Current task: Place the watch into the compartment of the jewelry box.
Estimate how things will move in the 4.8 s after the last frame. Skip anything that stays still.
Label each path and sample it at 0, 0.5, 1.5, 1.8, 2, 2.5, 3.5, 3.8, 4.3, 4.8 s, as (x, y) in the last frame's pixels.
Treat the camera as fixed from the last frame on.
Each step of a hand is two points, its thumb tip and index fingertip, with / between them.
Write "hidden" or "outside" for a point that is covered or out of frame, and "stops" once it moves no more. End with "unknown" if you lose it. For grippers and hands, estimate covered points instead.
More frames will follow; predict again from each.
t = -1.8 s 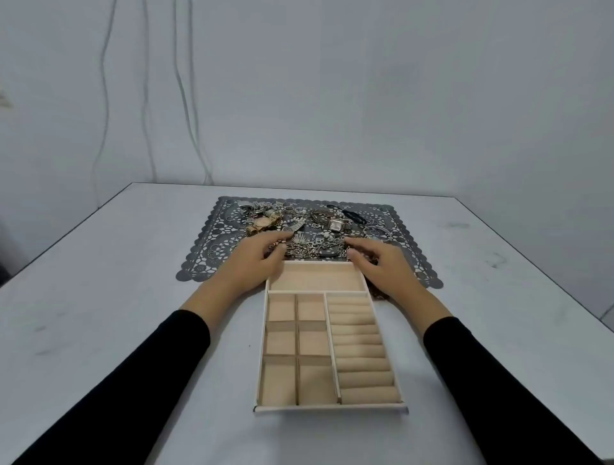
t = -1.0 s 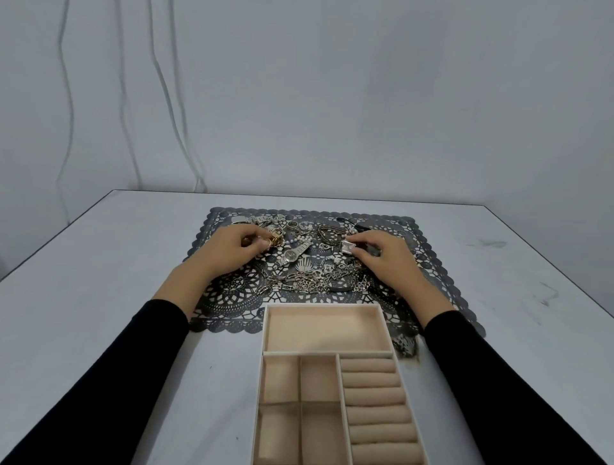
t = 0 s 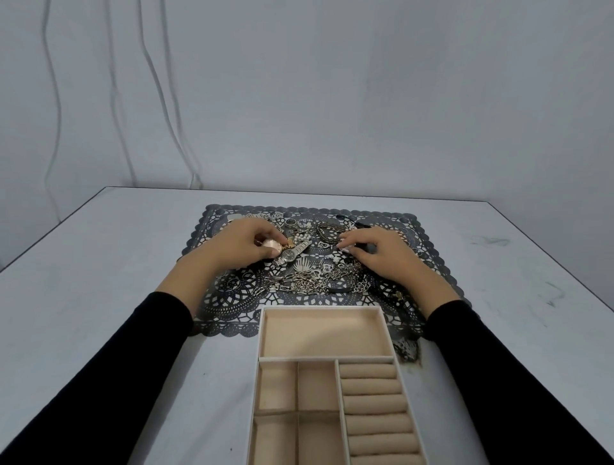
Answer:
gold round-faced watch: (272, 245) (273, 247) (256, 230) (243, 245) (234, 252) (231, 270) (234, 273) stops
silver rectangular watch: (346, 246) (350, 243) (343, 219) (340, 232) (324, 247) (273, 296) (273, 325) stops
left hand: (280, 253)/(289, 244) (281, 253)/(293, 248) (265, 234)/(266, 216) (254, 249)/(250, 227) (243, 258)/(238, 233) (241, 276)/(233, 247) (246, 279)/(235, 250) stops
right hand: (349, 248)/(336, 247) (349, 245)/(340, 238) (343, 230)/(343, 209) (338, 243)/(337, 222) (323, 259)/(324, 238) (268, 313)/(268, 290) (269, 334)/(268, 317) (271, 334)/(270, 317) (274, 328)/(269, 318) (275, 324)/(269, 314)

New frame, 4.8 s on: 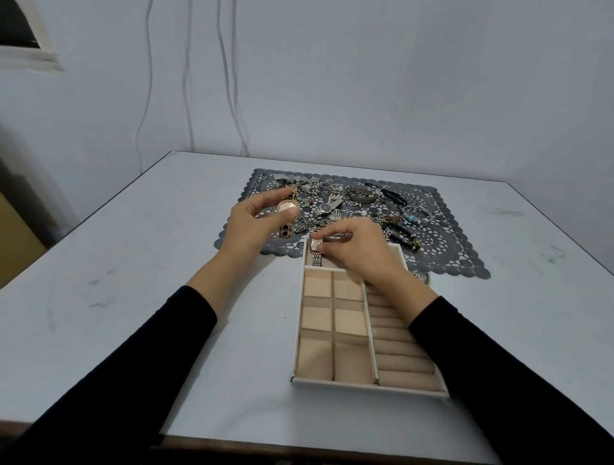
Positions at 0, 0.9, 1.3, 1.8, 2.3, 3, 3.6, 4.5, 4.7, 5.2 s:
gold round-faced watch: (288, 208) (288, 208) (287, 206) (317, 211) (338, 230) (341, 248) (336, 246) (333, 248) stops
left hand: (300, 210)/(292, 189) (299, 211)/(290, 189) (302, 209)/(291, 187) (330, 217)/(322, 193) (350, 237)/(349, 216) (354, 252)/(358, 234) (343, 256)/(349, 232) (336, 252)/(340, 229) (335, 256)/(337, 232) (333, 247)/(336, 231)
right hand: (316, 246)/(313, 237) (317, 248)/(313, 238) (323, 241)/(320, 228) (415, 235)/(415, 217) (428, 269)/(433, 248) (428, 269)/(429, 255) stops

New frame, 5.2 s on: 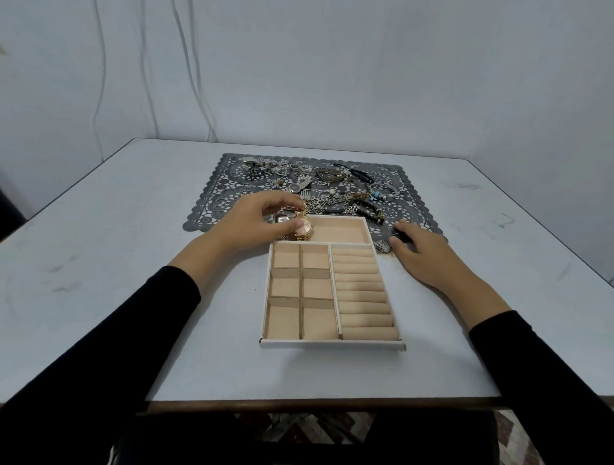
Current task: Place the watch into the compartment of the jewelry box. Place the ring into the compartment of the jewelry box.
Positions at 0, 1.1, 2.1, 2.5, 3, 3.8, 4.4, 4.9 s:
silver watch with dark round face: (295, 186) (295, 186) (297, 185) (297, 185) (292, 187) (296, 169) (290, 158) (272, 166)
thin beaded ring with flower charm: hidden hidden (332, 190) (332, 190) (328, 192) (332, 190) (334, 175) (330, 178)
left hand: (300, 221)/(302, 206) (298, 189)/(303, 183) (298, 186)/(302, 180) (302, 192)/(303, 183) (294, 192)/(301, 190) (294, 178)/(300, 165) (293, 166)/(292, 149) (275, 175)/(270, 154)
right hand: (393, 236)/(393, 225) (348, 187)/(341, 186) (343, 186)/(337, 186) (334, 185)/(329, 185) (333, 191)/(325, 190) (337, 186)/(333, 185) (338, 170)/(335, 166) (336, 174)/(334, 168)

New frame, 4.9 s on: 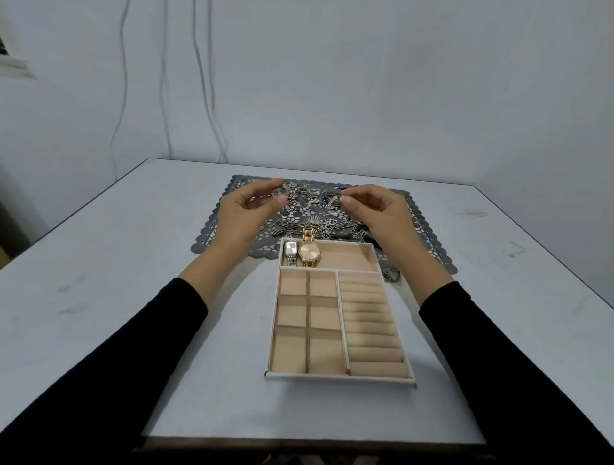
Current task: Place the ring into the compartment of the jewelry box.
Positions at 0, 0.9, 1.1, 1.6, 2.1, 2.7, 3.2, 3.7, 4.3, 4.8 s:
silver watch with dark round face: (282, 193) (283, 200) (284, 202) (286, 203) (288, 206) (314, 221) (326, 240) (327, 242) (326, 233) (328, 251)
thin beaded ring with flower charm: (339, 205) (322, 283) (323, 286) stops
left hand: (285, 201)/(280, 181) (287, 208)/(284, 186) (289, 210)/(286, 188) (291, 211)/(287, 189) (295, 214)/(291, 192) (319, 230)/(315, 209) (331, 247)/(329, 230) (322, 242)/(329, 230) (320, 239)/(338, 213) (327, 250)/(336, 228)
right hand: (345, 201)/(343, 195) (323, 272)/(319, 268) (320, 279)/(316, 274) (317, 283)/(311, 280) (326, 265)/(318, 260) (393, 266)/(390, 250) (388, 271)/(390, 257) stops

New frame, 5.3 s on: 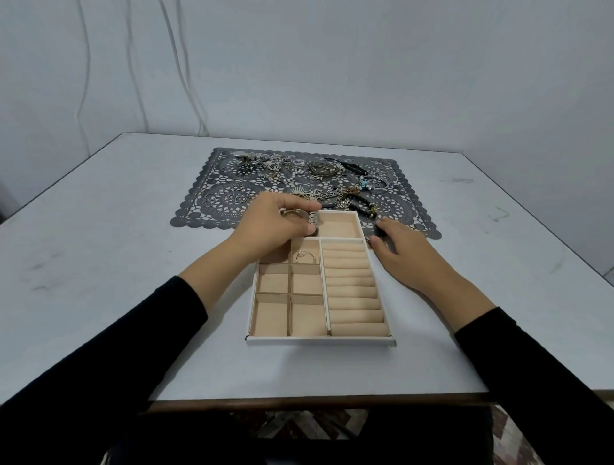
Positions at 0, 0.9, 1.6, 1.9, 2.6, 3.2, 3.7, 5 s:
left hand: (315, 228)/(320, 205) (313, 230)/(320, 207) (309, 224)/(311, 206) (309, 224)/(309, 207) (296, 202)/(301, 194) (242, 182)/(232, 165) (253, 166)/(251, 146) (280, 165)/(278, 161)
right hand: (372, 236)/(375, 220) (372, 236)/(375, 222) (372, 236)/(376, 219) (373, 235)/(374, 220) (379, 230)/(374, 227) (360, 179)/(359, 171) (314, 171)/(314, 162) (291, 161)/(289, 163)

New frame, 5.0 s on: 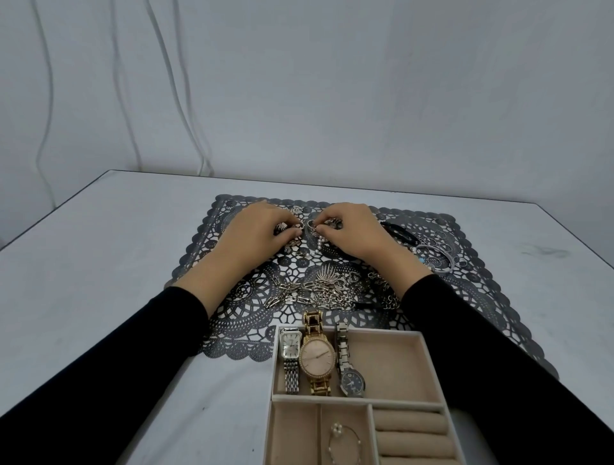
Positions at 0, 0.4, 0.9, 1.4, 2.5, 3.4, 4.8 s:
silver band ring: (313, 224) (315, 227) (321, 226) (336, 226) (380, 347) outside outside
small metal ring: (301, 227) (299, 225) (296, 216) (298, 219) (276, 326) (284, 340) (318, 400)
left hand: (302, 229)/(298, 221) (294, 225)/(296, 221) (293, 218)/(294, 215) (292, 220)/(293, 214) (264, 333)/(264, 316) (271, 347)/(273, 328) (302, 406)/(310, 382)
right hand: (317, 224)/(314, 224) (321, 226)/(316, 227) (327, 220)/(324, 223) (338, 221)/(335, 223) (382, 335)/(377, 338) (355, 441)/(349, 445) (450, 369)/(446, 351)

